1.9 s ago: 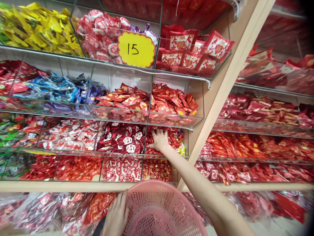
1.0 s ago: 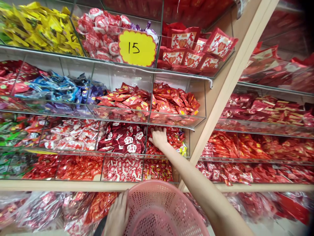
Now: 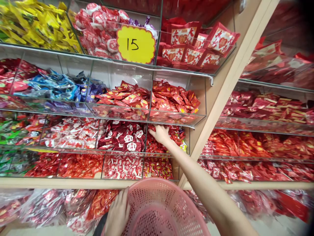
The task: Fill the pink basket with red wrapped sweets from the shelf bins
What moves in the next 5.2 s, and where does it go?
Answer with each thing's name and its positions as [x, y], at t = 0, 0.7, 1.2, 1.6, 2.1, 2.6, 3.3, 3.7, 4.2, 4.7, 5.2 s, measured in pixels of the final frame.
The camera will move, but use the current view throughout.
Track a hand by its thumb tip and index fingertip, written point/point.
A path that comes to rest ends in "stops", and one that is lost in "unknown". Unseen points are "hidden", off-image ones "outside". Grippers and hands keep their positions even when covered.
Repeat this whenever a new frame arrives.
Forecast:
pink plastic basket: [162, 212] [154, 222] [159, 224] [159, 225] [160, 222] [159, 224] [159, 226] [160, 226] [159, 226] [160, 228] [160, 229]
handful of red wrapped sweets: hidden [153, 181] [152, 223] [158, 234] hidden hidden hidden hidden hidden hidden hidden
right hand: [150, 130]/[151, 125] [152, 172]/[145, 175] [148, 215]/[143, 215] [154, 232]/[153, 232] unknown

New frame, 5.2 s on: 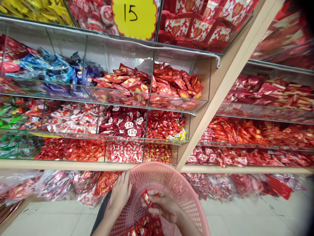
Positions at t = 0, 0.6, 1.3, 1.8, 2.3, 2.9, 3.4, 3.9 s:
pink plastic basket: [158, 203] [157, 203] [158, 203] [158, 203] [158, 197] [159, 190] [159, 185] [159, 184]
right hand: [150, 197]/[148, 196] [154, 224]/[155, 223] [155, 189]/[152, 188] [148, 227]/[146, 218] [156, 214]/[150, 200] [148, 125]/[148, 110] [147, 129]/[144, 113] [148, 130]/[144, 113]

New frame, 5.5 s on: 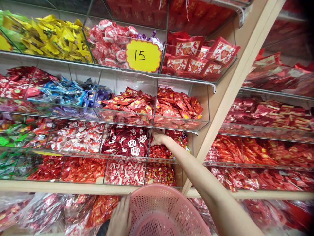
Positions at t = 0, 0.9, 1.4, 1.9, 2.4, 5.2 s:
pink plastic basket: [164, 214] [163, 215] [164, 215] [164, 216] [164, 219] outside
right hand: [150, 146]/[148, 133] [150, 143]/[149, 134] [151, 136]/[151, 128] [153, 135]/[156, 128] [161, 150]/[163, 144] unknown

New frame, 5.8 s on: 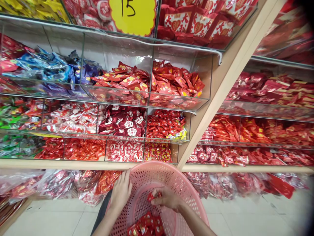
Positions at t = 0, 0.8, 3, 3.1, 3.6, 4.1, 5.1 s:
pink plastic basket: [158, 201] [159, 201] [158, 197] [159, 196] [159, 194] stops
right hand: [151, 203]/[154, 200] outside [154, 196]/[152, 191] [156, 165]/[154, 161] [153, 134]/[149, 117] [153, 131]/[147, 118] [151, 130]/[149, 118]

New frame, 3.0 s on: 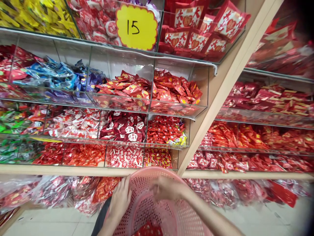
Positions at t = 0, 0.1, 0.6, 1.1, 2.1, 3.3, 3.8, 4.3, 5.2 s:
pink plastic basket: [159, 205] [159, 204] [160, 203] [160, 202] [159, 201] [161, 196] stops
right hand: [155, 204]/[152, 198] [157, 171]/[155, 167] [154, 139]/[149, 122] [154, 136]/[148, 123] [151, 135]/[150, 124] [150, 133]/[148, 122] [152, 133]/[147, 124] [152, 131]/[147, 123] [153, 118]/[151, 114]

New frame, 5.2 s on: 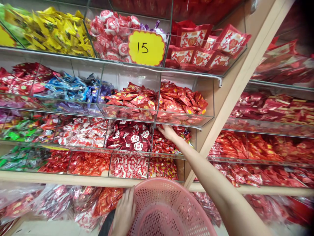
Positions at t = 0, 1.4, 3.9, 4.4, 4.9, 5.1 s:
pink plastic basket: [167, 212] [167, 225] [166, 221] stops

